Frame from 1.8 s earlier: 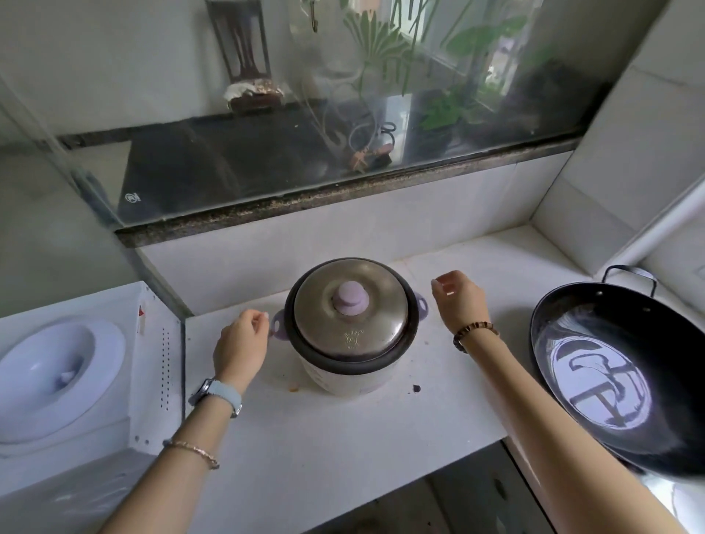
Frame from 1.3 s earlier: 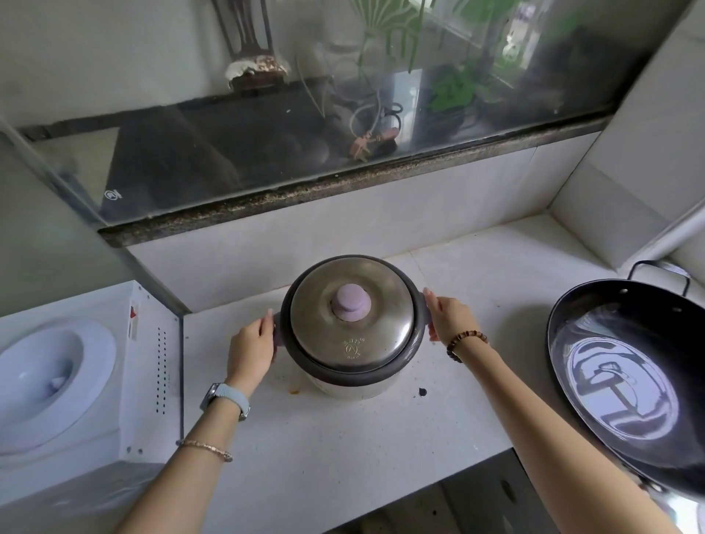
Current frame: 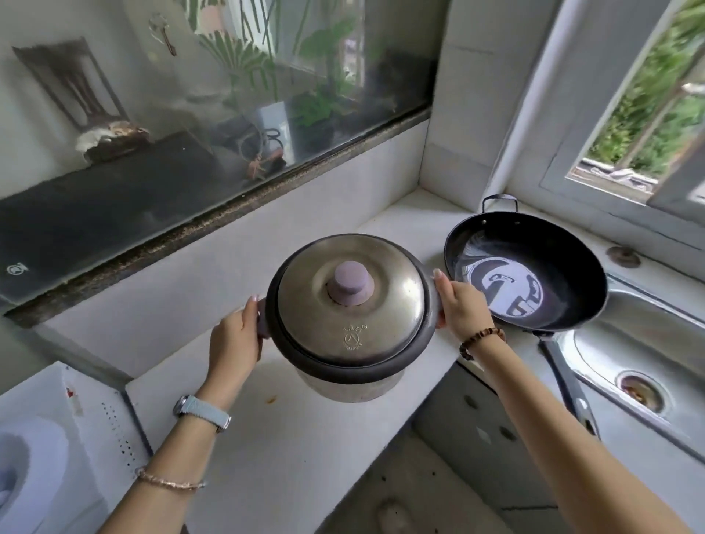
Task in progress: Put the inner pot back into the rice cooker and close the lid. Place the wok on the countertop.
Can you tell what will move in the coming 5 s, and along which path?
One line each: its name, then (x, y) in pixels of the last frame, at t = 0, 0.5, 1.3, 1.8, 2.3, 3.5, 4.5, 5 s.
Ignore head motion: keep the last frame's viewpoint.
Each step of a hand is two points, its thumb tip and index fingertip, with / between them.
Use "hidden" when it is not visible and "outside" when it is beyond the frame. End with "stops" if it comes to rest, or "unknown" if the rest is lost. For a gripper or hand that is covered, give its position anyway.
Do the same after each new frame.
rice cooker with steel lid and purple knob: (350, 314) (528, 412) hidden hidden hidden hidden hidden hidden
left hand: (249, 293)/(262, 337) (425, 316)/(408, 374) outside unknown
right hand: (439, 269)/(435, 305) outside/(672, 492) unknown

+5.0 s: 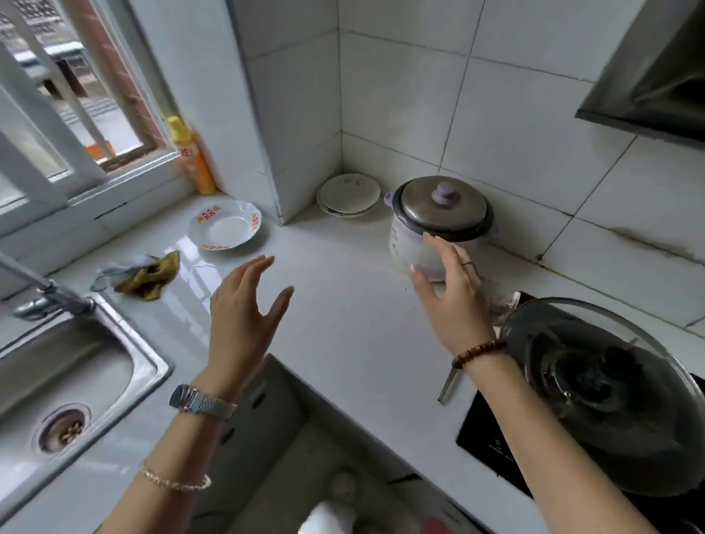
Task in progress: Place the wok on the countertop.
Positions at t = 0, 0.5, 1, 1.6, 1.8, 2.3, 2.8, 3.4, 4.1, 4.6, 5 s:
left hand: (291, 292)/(271, 261) outside outside outside outside outside outside outside outside outside outside
right hand: (415, 266)/(426, 236) (217, 379)/(214, 332) outside outside outside outside outside outside outside outside outside

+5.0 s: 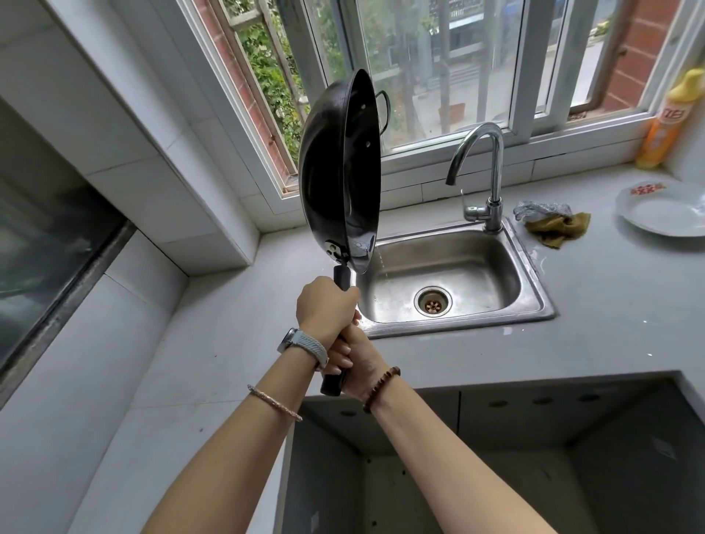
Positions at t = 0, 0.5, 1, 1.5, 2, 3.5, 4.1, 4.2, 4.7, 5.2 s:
black wok with long handle: (342, 173) (345, 184) (351, 190) (350, 196) (333, 216) (456, 336) hidden hidden hidden hidden
left hand: (348, 292)/(352, 309) (349, 299)/(352, 318) (352, 307)/(355, 325) (354, 306)/(357, 324) (380, 312)/(383, 328) outside unknown
right hand: (326, 321)/(343, 344) (326, 324)/(344, 347) (330, 331)/(350, 363) (331, 335)/(354, 363) (357, 354)/(360, 342) outside unknown

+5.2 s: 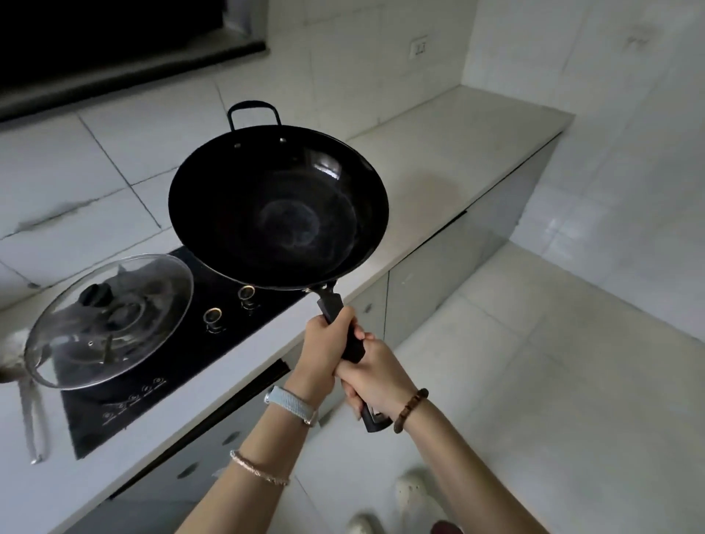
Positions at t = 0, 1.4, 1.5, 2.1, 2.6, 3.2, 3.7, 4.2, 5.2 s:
black wok with long handle: (279, 207) (567, 112) (579, 100) (632, 63) (617, 56) (542, 61) (510, 71) (497, 72) (492, 81)
left hand: (355, 316)/(356, 327) (594, 193)/(597, 195) (603, 178)/(607, 180) (649, 133)/(653, 135) (642, 113)/(649, 112) (571, 100)/(577, 98) (540, 100)/(545, 97) (526, 99)/(532, 96) (525, 107)/(524, 115)
right hand: (343, 368)/(346, 369) (578, 218)/(580, 218) (587, 202)/(589, 203) (636, 152)/(638, 153) (640, 129)/(644, 129) (573, 110)/(573, 110) (544, 108)/(543, 108) (532, 104)/(534, 104) (533, 111)/(532, 113)

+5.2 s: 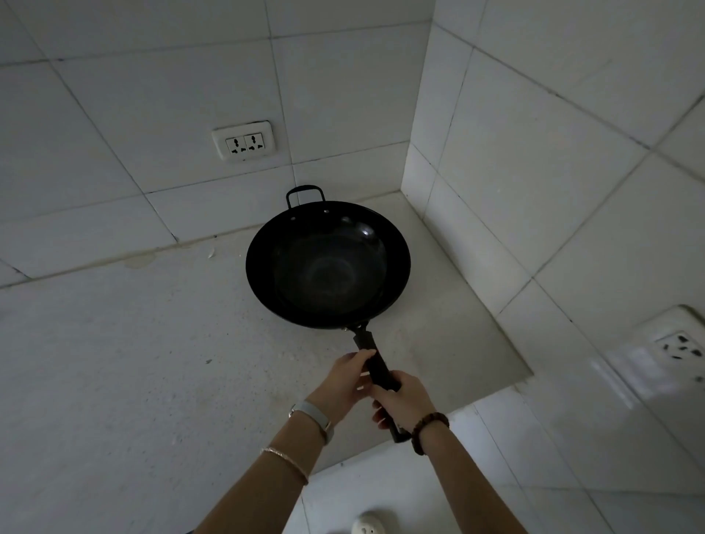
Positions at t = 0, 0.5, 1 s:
left hand: (376, 352)/(380, 358) (404, 348)/(405, 349) (426, 346)/(423, 341)
right hand: (367, 384)/(371, 381) (413, 369)/(423, 360) (432, 354)/(442, 340)

